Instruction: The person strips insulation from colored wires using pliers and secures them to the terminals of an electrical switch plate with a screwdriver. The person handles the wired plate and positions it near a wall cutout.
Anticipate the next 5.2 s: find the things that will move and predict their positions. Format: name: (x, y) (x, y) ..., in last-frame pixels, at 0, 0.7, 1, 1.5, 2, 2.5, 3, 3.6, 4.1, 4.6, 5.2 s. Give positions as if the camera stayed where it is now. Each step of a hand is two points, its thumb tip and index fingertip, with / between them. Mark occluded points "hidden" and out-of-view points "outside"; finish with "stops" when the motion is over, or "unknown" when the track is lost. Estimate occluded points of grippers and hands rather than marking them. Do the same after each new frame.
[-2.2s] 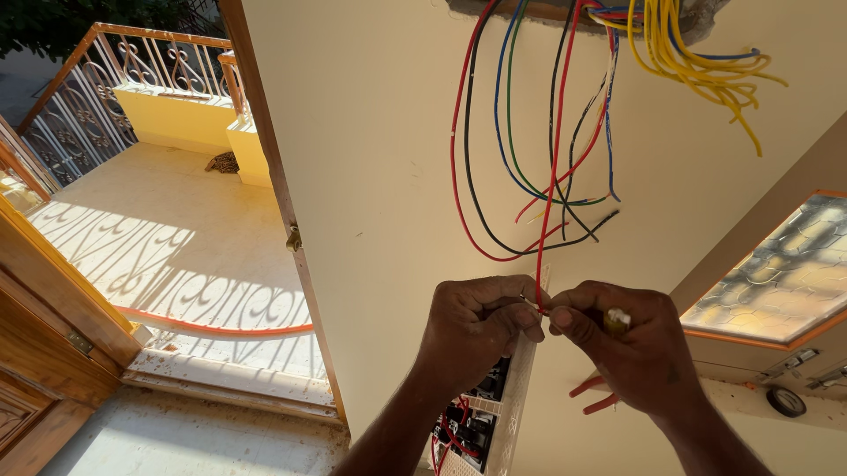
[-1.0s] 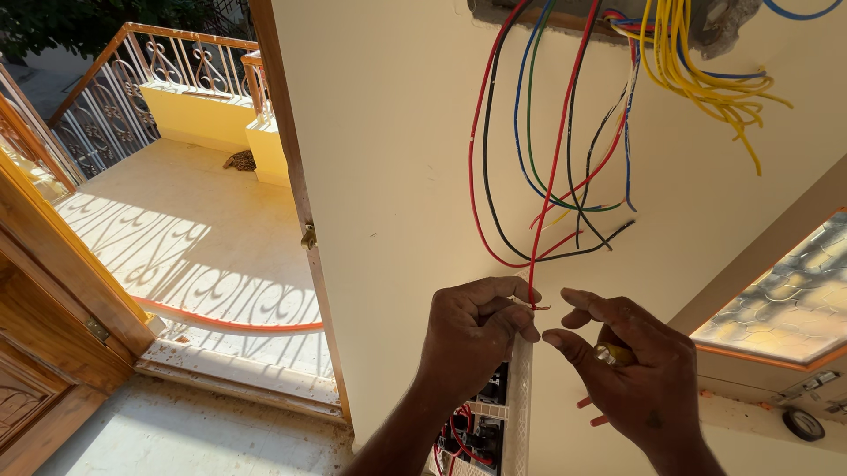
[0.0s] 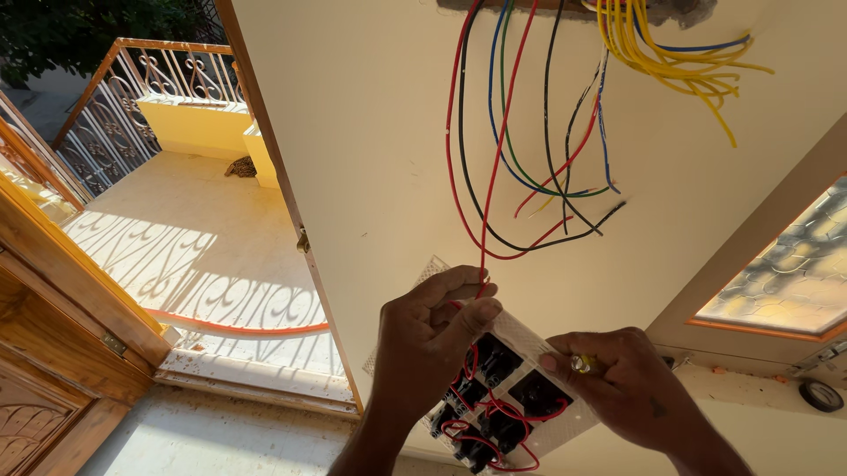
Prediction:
white switch plate with black switches: (500, 386) (489, 402) (478, 349) (492, 337) (499, 338) (498, 355) (497, 360) (496, 354) (500, 361) (477, 343) (475, 328)
yellow screwdriver: (585, 362) (562, 297) (597, 287) (646, 304) (597, 306) (549, 297) (533, 280) (530, 284) (420, 215) (520, 166) (475, 199)
long red wire: (500, 143) (425, 106) (425, 106) (425, 106) (425, 106) (425, 106) (425, 106) (425, 106) (425, 106) (493, 64) (445, 62)
left hand: (487, 302)/(480, 282) (446, 391)/(437, 344) (423, 338)/(421, 321) (451, 330)/(439, 308) (463, 327)/(451, 309) (455, 328)/(449, 310) (451, 327)/(450, 314) (450, 323)/(446, 313) (456, 321)/(447, 310) (410, 322)/(401, 286) (403, 305)/(399, 276)
right hand: (542, 358)/(542, 365) (519, 310)/(525, 295) (575, 297)/(559, 277) (630, 297)/(685, 263) (586, 304)/(615, 279) (528, 311)/(546, 283) (504, 309)/(523, 281) (534, 291)/(534, 263) (444, 240)/(456, 199) (499, 210)/(499, 206) (483, 242)/(487, 222)

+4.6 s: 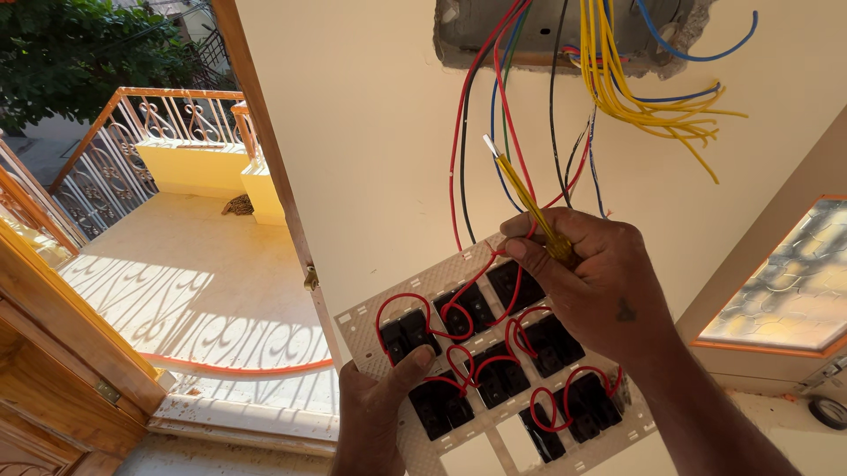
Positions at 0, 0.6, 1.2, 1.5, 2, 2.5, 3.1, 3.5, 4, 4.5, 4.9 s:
white switch plate with black switches: (495, 373) (493, 357) (498, 362) (500, 360) (503, 360) (505, 356) (513, 359) (521, 374) (528, 374) (517, 359) (502, 341)
yellow screwdriver: (527, 201) (489, 233) (469, 292) (461, 363) (496, 281) (506, 232) (481, 263) (485, 266) (499, 291) (491, 300) (495, 287)
long red wire: (508, 119) (474, 124) (456, 121) (480, 132) (470, 135) (475, 143) (480, 140) (505, 141) (536, 142) (545, 131) (542, 124)
left hand: (430, 355)/(416, 319) (423, 338)/(416, 309) (435, 343)/(421, 309) (448, 335)/(434, 309) (449, 337)/(431, 302) (447, 334)/(430, 301) (444, 336)/(431, 307) (447, 342)/(441, 316) (460, 347)/(450, 319) (453, 349)/(435, 317) (447, 337)/(428, 305)
right hand: (510, 243)/(508, 239) (499, 274)/(501, 255) (528, 312)/(506, 246) (530, 353)/(503, 268) (528, 283)/(517, 242) (513, 262)/(512, 247) (514, 275)/(507, 250) (519, 286)/(519, 271) (537, 302)/(541, 281) (527, 306)/(522, 276) (529, 292)/(522, 270)

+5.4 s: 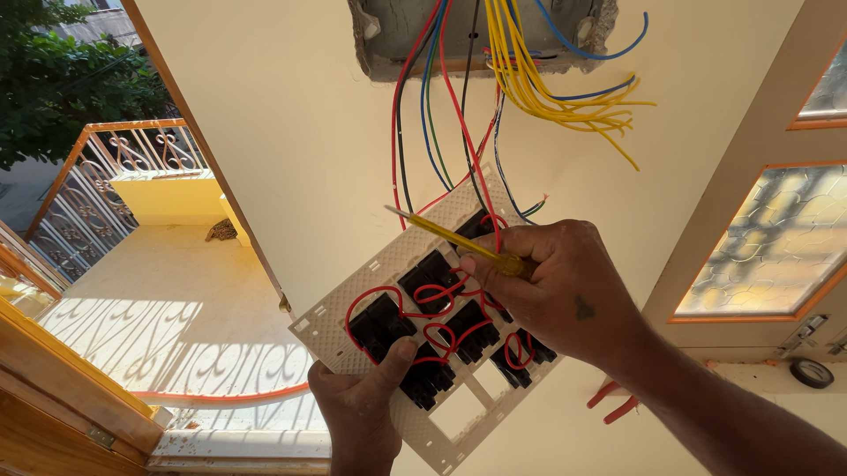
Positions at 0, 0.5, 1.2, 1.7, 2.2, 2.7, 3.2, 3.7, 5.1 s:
white switch plate with black switches: (450, 325) (437, 323) (454, 317) (466, 316) (469, 306) (455, 252) (440, 208) (413, 206) (444, 218)
yellow screwdriver: (457, 239) (429, 258) (504, 243) (531, 258) (486, 234) (457, 190) (442, 190) (453, 205) (456, 245)
long red wire: (464, 132) (460, 136) (419, 132) (419, 132) (399, 122) (366, 96) (364, 79) (335, 87) (354, 91)
left hand: (410, 343)/(384, 315) (399, 350)/(374, 323) (414, 337)/(393, 313) (422, 333)/(398, 302) (444, 330)/(407, 302) (426, 283)/(395, 257) (407, 231)/(306, 224) (423, 204)/(418, 178) (437, 208)/(434, 187)
right hand: (468, 268)/(475, 274) (451, 271)/(454, 270) (500, 273)/(523, 221) (534, 291)/(536, 284) (480, 265)/(484, 249) (468, 206)/(477, 203) (451, 202)/(455, 188) (443, 203)/(441, 186) (455, 220)/(448, 205)

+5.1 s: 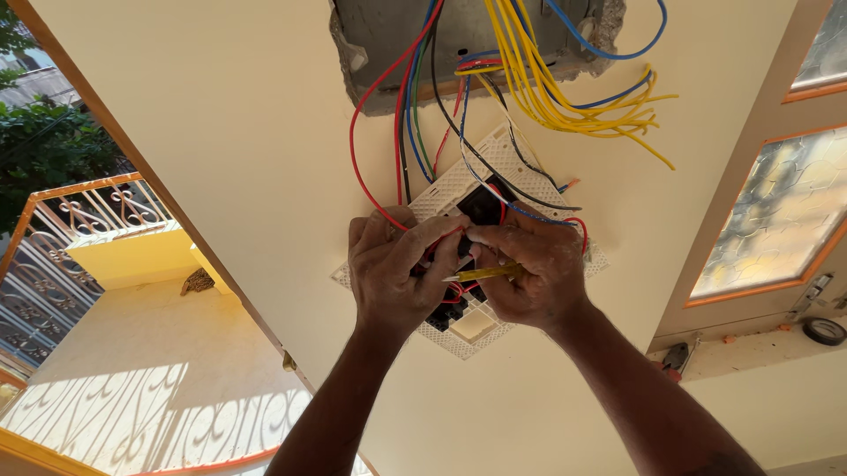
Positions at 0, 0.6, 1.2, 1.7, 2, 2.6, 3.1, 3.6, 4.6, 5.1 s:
white switch plate with black switches: (471, 246) (454, 252) (458, 250) (460, 251) (462, 255) (461, 258) (461, 255) (460, 258) (463, 262) (467, 266)
yellow screwdriver: (487, 272) (474, 273) (475, 274) (478, 269) (481, 269) (479, 286) (476, 307) (480, 296) (491, 281) (510, 337)
long red wire: (353, 124) (332, 115) (343, 110) (368, 121) (370, 117) (367, 115) (366, 121) (369, 119) stops
left hand: (459, 235)/(458, 215) (450, 233)/(434, 208) (437, 243)/(430, 233) (441, 245)/(432, 253) (444, 246)/(436, 253) (444, 240)/(453, 222) (449, 249)/(457, 239) (456, 254)/(465, 235) (459, 274)/(468, 237) (470, 268)/(467, 242)
right hand: (479, 245)/(471, 230) (460, 243)/(458, 226) (466, 245)/(462, 228) (465, 239)/(466, 226) (481, 251)/(466, 228) (484, 252)/(477, 238) (484, 261)/(470, 240) (484, 252)/(477, 242) (492, 261)/(480, 243) (506, 375)/(534, 339)

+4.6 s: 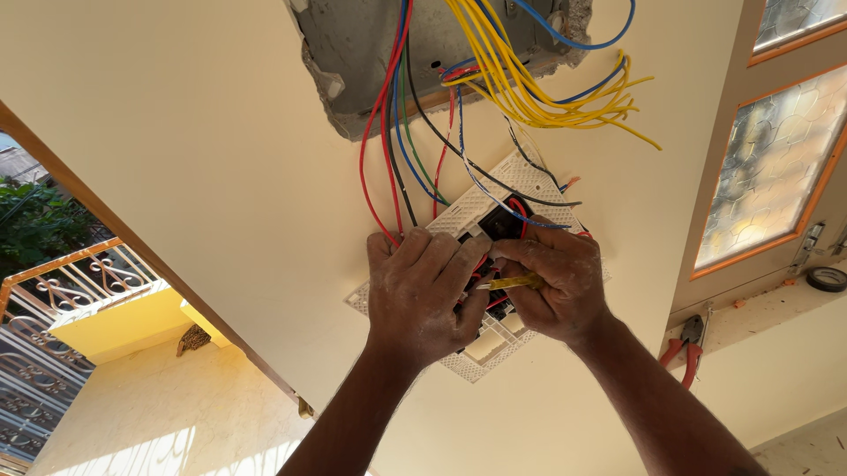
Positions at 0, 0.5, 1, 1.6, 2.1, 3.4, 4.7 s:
white switch plate with black switches: (479, 267) (484, 271) (480, 279) (475, 287) (469, 290) (458, 296) (455, 299)
yellow screwdriver: (510, 282) (538, 336) (570, 347) (518, 329) (486, 319) (482, 324) (498, 315)
left hand: (476, 280)/(480, 241) (487, 272)/(480, 245) (484, 275)/(474, 247) (479, 273)/(471, 250) (477, 276)/(468, 252) (471, 278)/(460, 252) (468, 281)/(460, 255)
right hand: (507, 261)/(492, 245) (542, 376)/(563, 334) (564, 375)/(577, 336) (530, 373)/(533, 349) (508, 347)/(524, 323) (478, 345)/(527, 330) (497, 316)/(545, 322)

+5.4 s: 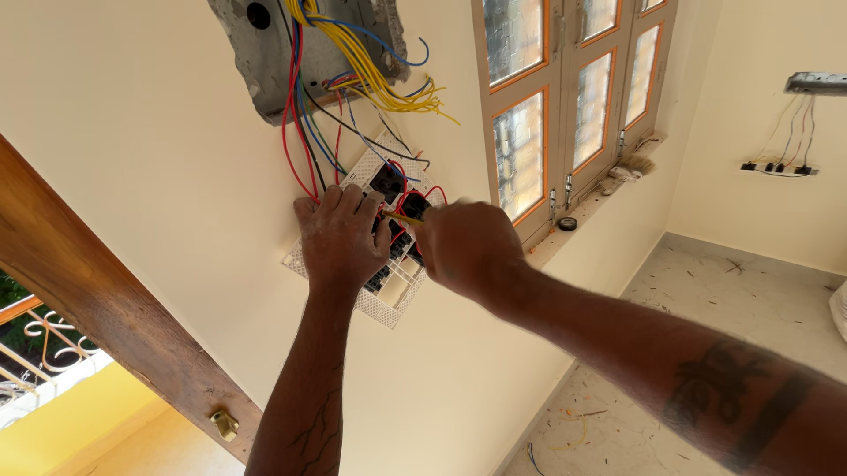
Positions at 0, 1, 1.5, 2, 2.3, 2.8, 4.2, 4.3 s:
yellow screwdriver: (406, 219) (399, 215) (405, 215) (402, 214) (408, 213) (403, 211) (456, 226) (483, 224)
right hand: (427, 230)/(450, 238) (421, 225)/(441, 226) (442, 242)/(449, 230) (448, 223)/(446, 215) (428, 232)/(450, 229) (446, 225)/(447, 215) (477, 244)/(488, 239) (494, 240)/(506, 238)

